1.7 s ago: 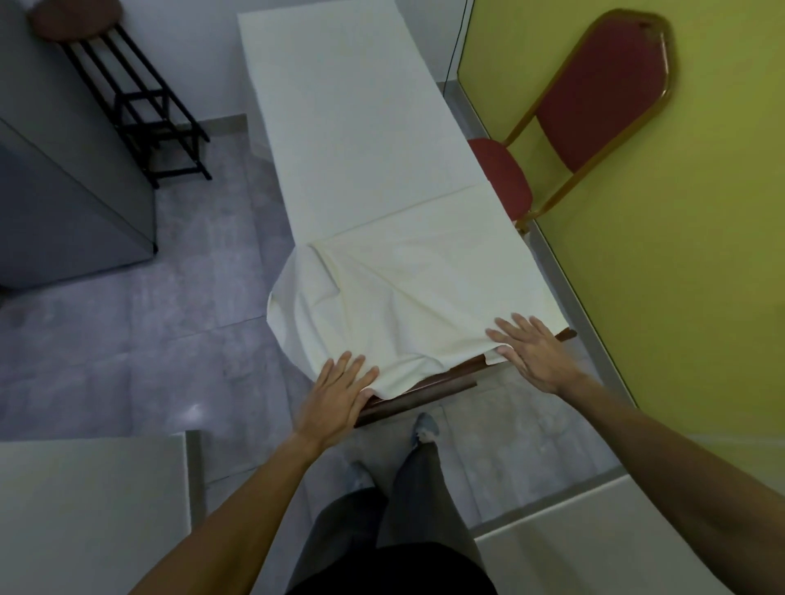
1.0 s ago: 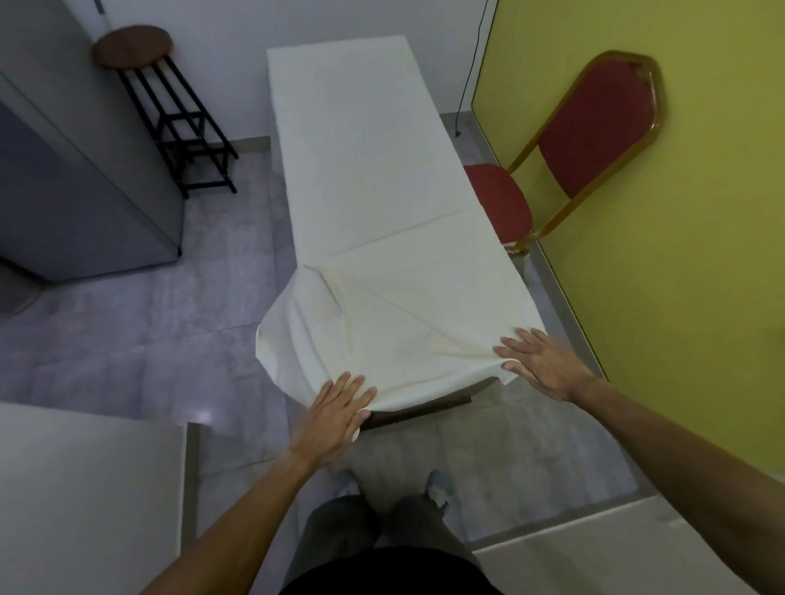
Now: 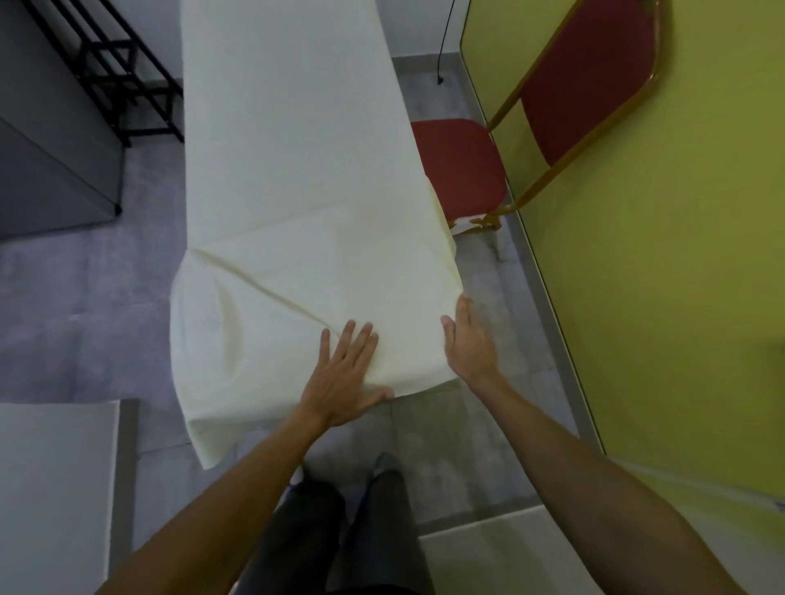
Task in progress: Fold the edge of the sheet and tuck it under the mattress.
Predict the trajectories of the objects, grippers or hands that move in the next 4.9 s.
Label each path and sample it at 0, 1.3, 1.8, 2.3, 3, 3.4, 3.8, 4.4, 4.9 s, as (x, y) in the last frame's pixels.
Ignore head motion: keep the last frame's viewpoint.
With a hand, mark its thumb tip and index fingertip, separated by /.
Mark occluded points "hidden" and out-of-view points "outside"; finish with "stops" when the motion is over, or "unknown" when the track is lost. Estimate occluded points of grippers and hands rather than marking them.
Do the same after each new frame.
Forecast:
white sheet: (307, 190) (309, 237) (293, 187) (298, 171) (298, 201) (295, 204) (282, 189) (278, 190) (287, 175)
left hand: (390, 388)/(371, 337) (399, 474)/(402, 434) (385, 327)/(378, 288) (377, 312)/(388, 297) (383, 386)/(393, 367) (384, 403)/(391, 371) (268, 363)/(257, 327) (205, 356)/(199, 340) (206, 399)/(193, 384)
right hand: (445, 319)/(465, 298) (480, 413)/(494, 393) (450, 290)/(476, 276) (450, 280)/(465, 273) (470, 344)/(470, 342) (473, 346)/(492, 342) (328, 316)/(354, 283) (265, 330)/(261, 305) (253, 342)/(248, 321)

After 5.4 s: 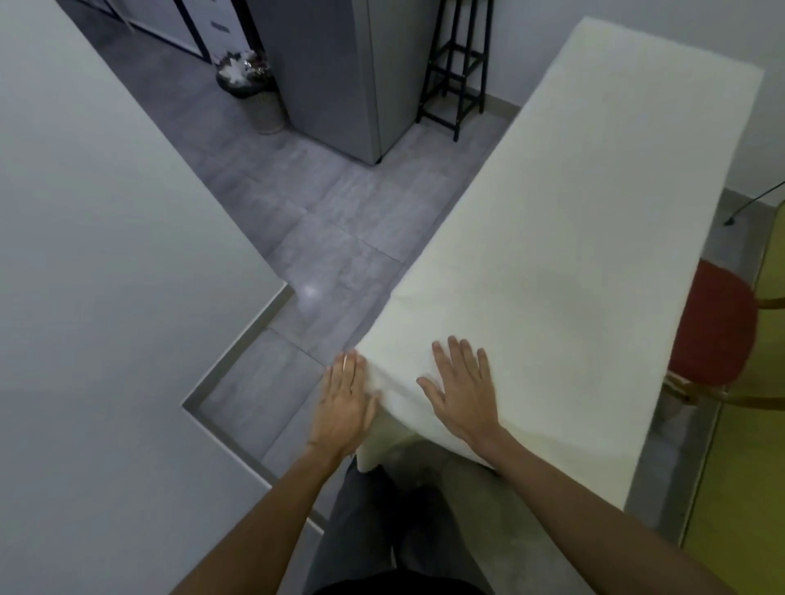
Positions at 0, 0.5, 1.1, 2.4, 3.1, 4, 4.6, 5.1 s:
white sheet: (570, 252) (577, 259) (566, 267) (546, 270) (548, 257) stops
left hand: (375, 394)/(355, 360) (375, 343)/(368, 325) (396, 352)/(388, 321) (463, 310)/(474, 277) (509, 256)/(508, 234) (531, 197)/(522, 175) (485, 264)/(475, 226) (459, 339)/(448, 292)
right hand: (426, 377)/(441, 351) (446, 361)/(453, 341) (456, 368)/(473, 351) (539, 337)/(567, 322) (546, 279)/(569, 265) (630, 227)/(655, 222) (629, 295)/(672, 300) (586, 371)/(637, 386)

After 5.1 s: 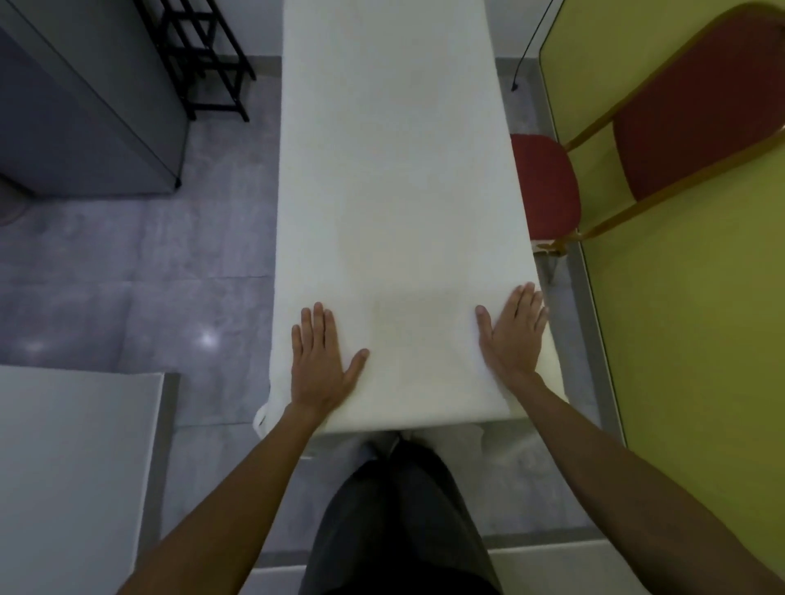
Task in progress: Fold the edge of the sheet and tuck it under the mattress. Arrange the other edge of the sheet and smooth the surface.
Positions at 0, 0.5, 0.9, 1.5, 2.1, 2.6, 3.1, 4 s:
white sheet: (399, 202) (399, 202) (367, 203) (374, 188) (368, 216) (372, 210) (366, 213) (366, 217)
left hand: (363, 351)/(324, 313) (402, 415)/(371, 367) (522, 414)/(515, 348) (548, 428)/(569, 393) (567, 428)/(560, 408) (568, 428)/(559, 410) (565, 423)/(557, 410) (561, 427)/(555, 416)
right hand: (483, 308)/(525, 291) (497, 370)/(538, 352) (525, 370)/(560, 352) (543, 418)/(559, 390) (554, 445)/(551, 440) (562, 452)/(561, 452) (545, 421)/(547, 418) (534, 491)/(560, 495)

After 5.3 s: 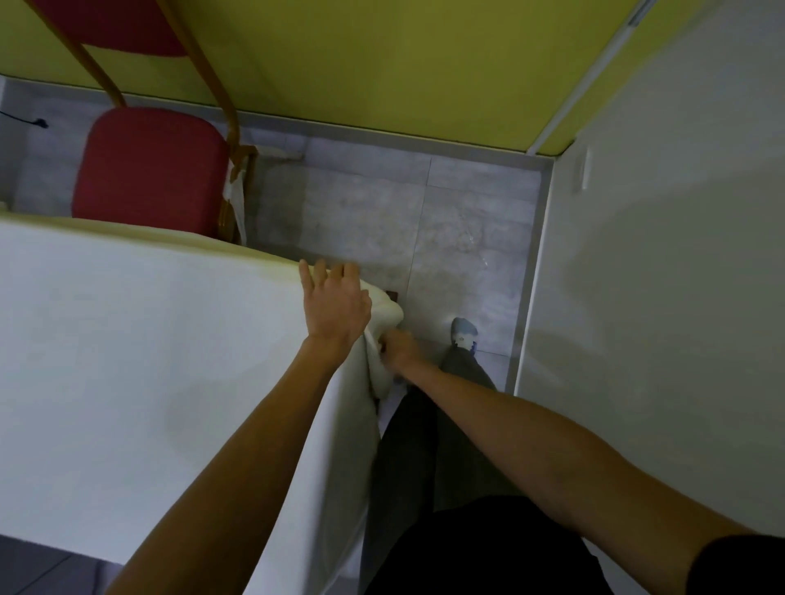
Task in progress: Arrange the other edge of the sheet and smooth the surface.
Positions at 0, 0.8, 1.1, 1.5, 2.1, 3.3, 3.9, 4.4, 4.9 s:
white sheet: (135, 393) (139, 384) (144, 387) (123, 392) (65, 417) (48, 428) (36, 481) (54, 508) (54, 502)
left hand: (365, 291)/(349, 278) (378, 284)/(346, 267) (366, 290)/(327, 259) (364, 302)/(306, 271) (364, 303)/(293, 289) (307, 473)/(262, 495) (310, 578)/outside (317, 582)/outside (310, 576)/(301, 572)
right hand: (380, 350)/(379, 353) (367, 285)/(353, 298) (368, 260)/(360, 278) (308, 253)/(312, 282) (271, 258)/(288, 290) (297, 416)/(264, 365) outside/(260, 558) outside (319, 592)/outside

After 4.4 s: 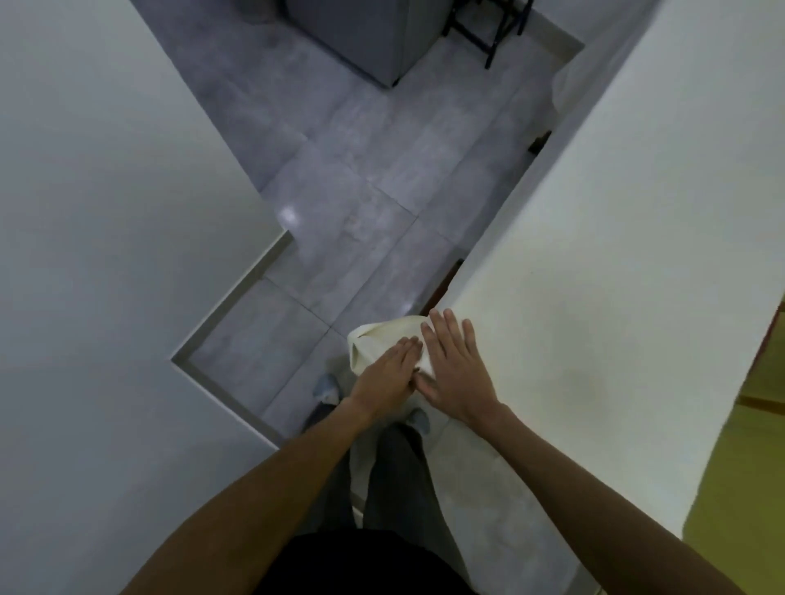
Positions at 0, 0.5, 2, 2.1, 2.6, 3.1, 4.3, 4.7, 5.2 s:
white sheet: (638, 270) (632, 261) (519, 299) (519, 295) (533, 296) (553, 291) (563, 295) (572, 296) (553, 300)
left hand: (419, 376)/(416, 338) (422, 370)/(416, 351) (335, 385)/(336, 381) (319, 370)/(318, 368) (352, 377)/(347, 352) (412, 373)/(411, 348) (372, 382)/(381, 351) (371, 376)/(378, 349) unknown

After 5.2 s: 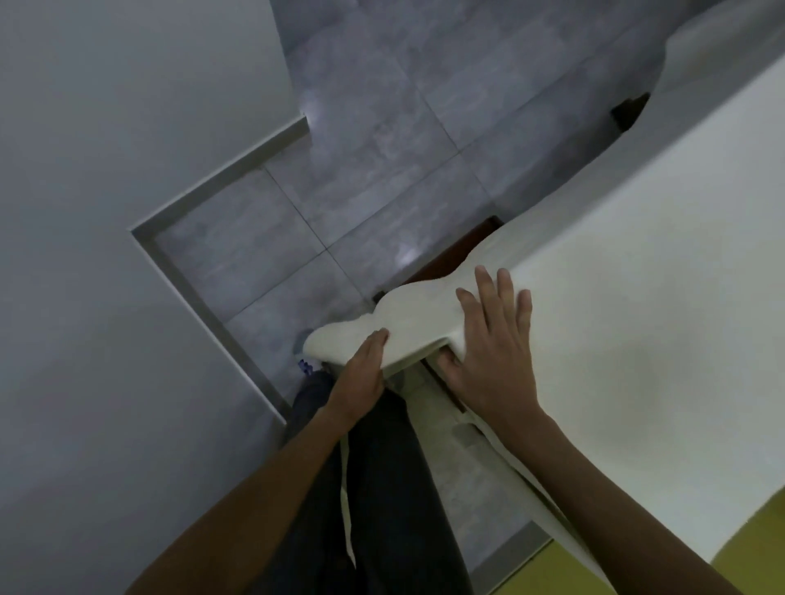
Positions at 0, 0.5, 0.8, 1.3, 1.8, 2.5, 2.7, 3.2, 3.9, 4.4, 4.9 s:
white sheet: (656, 301) (660, 298) (656, 294) (663, 294) (658, 297) (664, 307) (674, 307) (629, 325) (749, 274) (784, 267) (784, 267)
right hand: (434, 340)/(464, 290) (439, 340)/(464, 292) (447, 344)/(465, 293) (444, 343)/(465, 293) (447, 343)/(466, 294) (440, 337)/(465, 287) (440, 341)/(470, 286) (438, 339)/(471, 282) (439, 360)/(506, 289) (461, 342)/(516, 337) (488, 306)/(564, 330)

